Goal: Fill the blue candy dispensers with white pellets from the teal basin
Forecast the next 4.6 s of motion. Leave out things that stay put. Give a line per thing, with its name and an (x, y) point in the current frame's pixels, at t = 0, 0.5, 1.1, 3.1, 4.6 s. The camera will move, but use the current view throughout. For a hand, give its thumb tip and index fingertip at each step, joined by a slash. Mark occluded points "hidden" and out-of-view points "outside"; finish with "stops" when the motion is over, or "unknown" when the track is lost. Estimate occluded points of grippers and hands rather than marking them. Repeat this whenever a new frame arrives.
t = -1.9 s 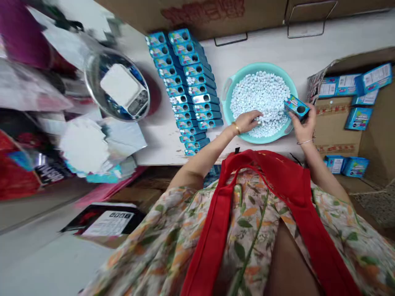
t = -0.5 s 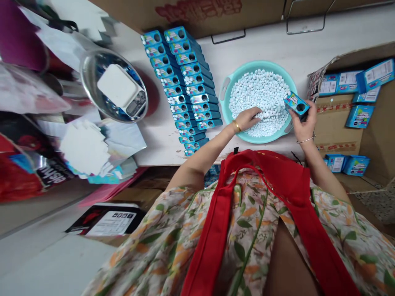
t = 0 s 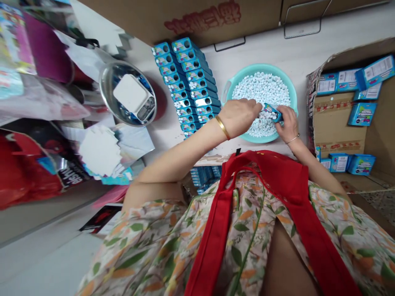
metal scoop: (264, 110) (250, 102) (264, 120) (226, 123) hidden
blue candy dispenser: (273, 113) (281, 107) (284, 105) (206, 129) (206, 129)
blue candy dispenser: (362, 113) (362, 113) (362, 113) (361, 117) (276, 116)
left hand: (255, 115)/(259, 113) (242, 103)/(245, 104) (252, 120)/(255, 115) (221, 130)/(221, 124) (262, 119)/(264, 121)
right hand: (273, 119)/(273, 110) (279, 117)/(284, 106) (283, 114)/(288, 102) (348, 135)/(382, 92) (277, 124)/(275, 112)

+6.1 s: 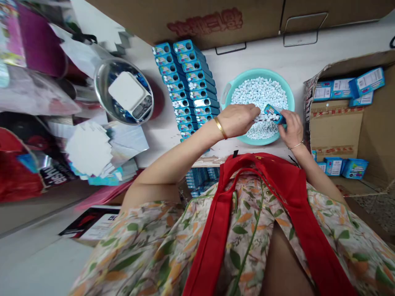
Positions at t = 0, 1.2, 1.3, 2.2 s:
metal scoop: (262, 117) (269, 118) (266, 117) (247, 106)
blue candy dispenser: (275, 115) (294, 108) (293, 109) (281, 114)
left hand: (252, 120)/(256, 117) (260, 122)/(263, 118) (254, 120)/(258, 116) (237, 108)/(241, 107)
right hand: (278, 124)/(277, 112) (293, 120)/(301, 107) (291, 120)/(297, 107) (282, 123)/(284, 111)

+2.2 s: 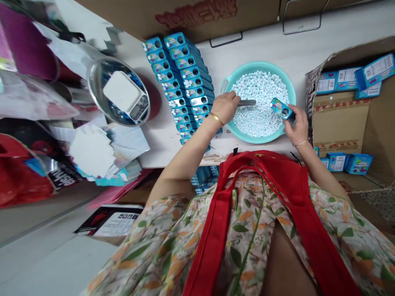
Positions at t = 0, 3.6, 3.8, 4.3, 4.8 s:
metal scoop: (246, 103) (265, 111) (263, 113) (265, 105) (262, 102)
blue candy dispenser: (283, 110) hidden (208, 136) stops
blue candy dispenser: hidden hidden (282, 116) (279, 116) (297, 112)
left hand: (236, 105)/(240, 104) (255, 115)/(258, 110) (253, 116)/(256, 110) (251, 104)/(250, 105) (258, 109)/(263, 105)

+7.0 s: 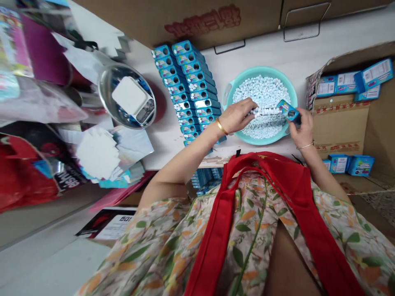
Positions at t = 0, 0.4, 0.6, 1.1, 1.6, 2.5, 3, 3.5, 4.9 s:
metal scoop: (265, 111) (273, 113) (266, 105) (260, 107) (269, 113) (265, 119) (226, 145) (213, 143) (267, 121)
blue candy dispenser: (289, 112) (277, 117) (281, 116) (298, 110) (301, 110) (274, 122) (225, 154) (218, 148) (218, 148)
blue candy dispenser: (361, 165) (361, 165) (361, 165) (361, 165) (361, 165) (361, 165) (361, 165) hidden (275, 160)
left hand: (253, 116)/(257, 111) (264, 114)/(265, 118) (252, 107)/(254, 107) (259, 112)/(263, 108) (259, 116)/(263, 111) (261, 128)/(261, 116) (224, 156)/(222, 148) (219, 153)/(211, 142) (267, 125)/(270, 118)
right hand: (289, 122)/(292, 109) (277, 123)/(276, 112) (280, 123)/(281, 112) (294, 122)/(304, 110) (296, 121)/(305, 108) (273, 128)/(273, 117) (270, 138)/(270, 128) unknown

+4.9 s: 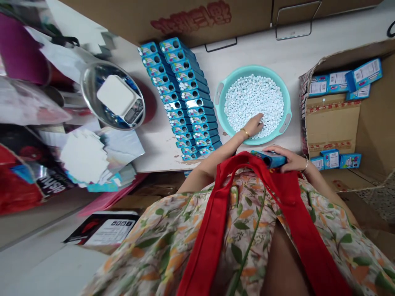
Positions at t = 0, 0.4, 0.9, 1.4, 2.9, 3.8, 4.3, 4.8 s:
metal scoop: (261, 121) (260, 114) (261, 119) (251, 103) hidden (260, 118) (256, 113) (253, 110)
blue candy dispenser: (269, 160) (286, 128) (273, 119) (274, 117) (270, 114) (285, 106) (270, 115) (282, 107)
left hand: (261, 124)/(264, 117) (249, 120)/(252, 111) (251, 123)/(252, 118) (238, 108)/(244, 105) (251, 112)/(253, 115) (251, 124)/(256, 118) (258, 120)/(261, 118) (248, 113)/(254, 112)
right hand: (276, 171)/(263, 154) (283, 135)/(288, 123) (275, 127)/(273, 116) (275, 124)/(275, 114) (271, 122)/(272, 111) (283, 116)/(288, 104) (270, 123)/(269, 112) (279, 115)/(284, 103)

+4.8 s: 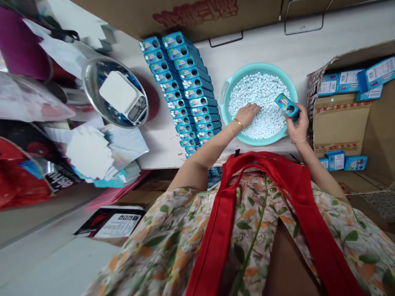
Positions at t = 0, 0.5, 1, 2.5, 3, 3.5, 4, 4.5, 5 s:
metal scoop: (258, 109) (266, 121) hidden hidden (242, 109) (232, 101) (246, 101) (267, 113) (269, 113)
teal basin of white pellets: (259, 104) (259, 104) (259, 104) (257, 104) (271, 104) stops
blue candy dispenser: (288, 106) (289, 105) (273, 118) (215, 151) stops
blue candy dispenser: (355, 163) (355, 163) (355, 163) (355, 163) (355, 163) (351, 166) (359, 128) (302, 126) (290, 117)
left hand: (253, 112)/(259, 110) (258, 126)/(262, 119) (262, 124)/(263, 123) (236, 119)/(230, 120) (244, 117)/(233, 113) (235, 111)/(225, 102) (240, 111)/(244, 108) (266, 116)/(272, 109) (257, 116)/(262, 112)
right hand: (286, 116)/(291, 104) (287, 116)/(293, 104) (273, 125)/(272, 114) unknown

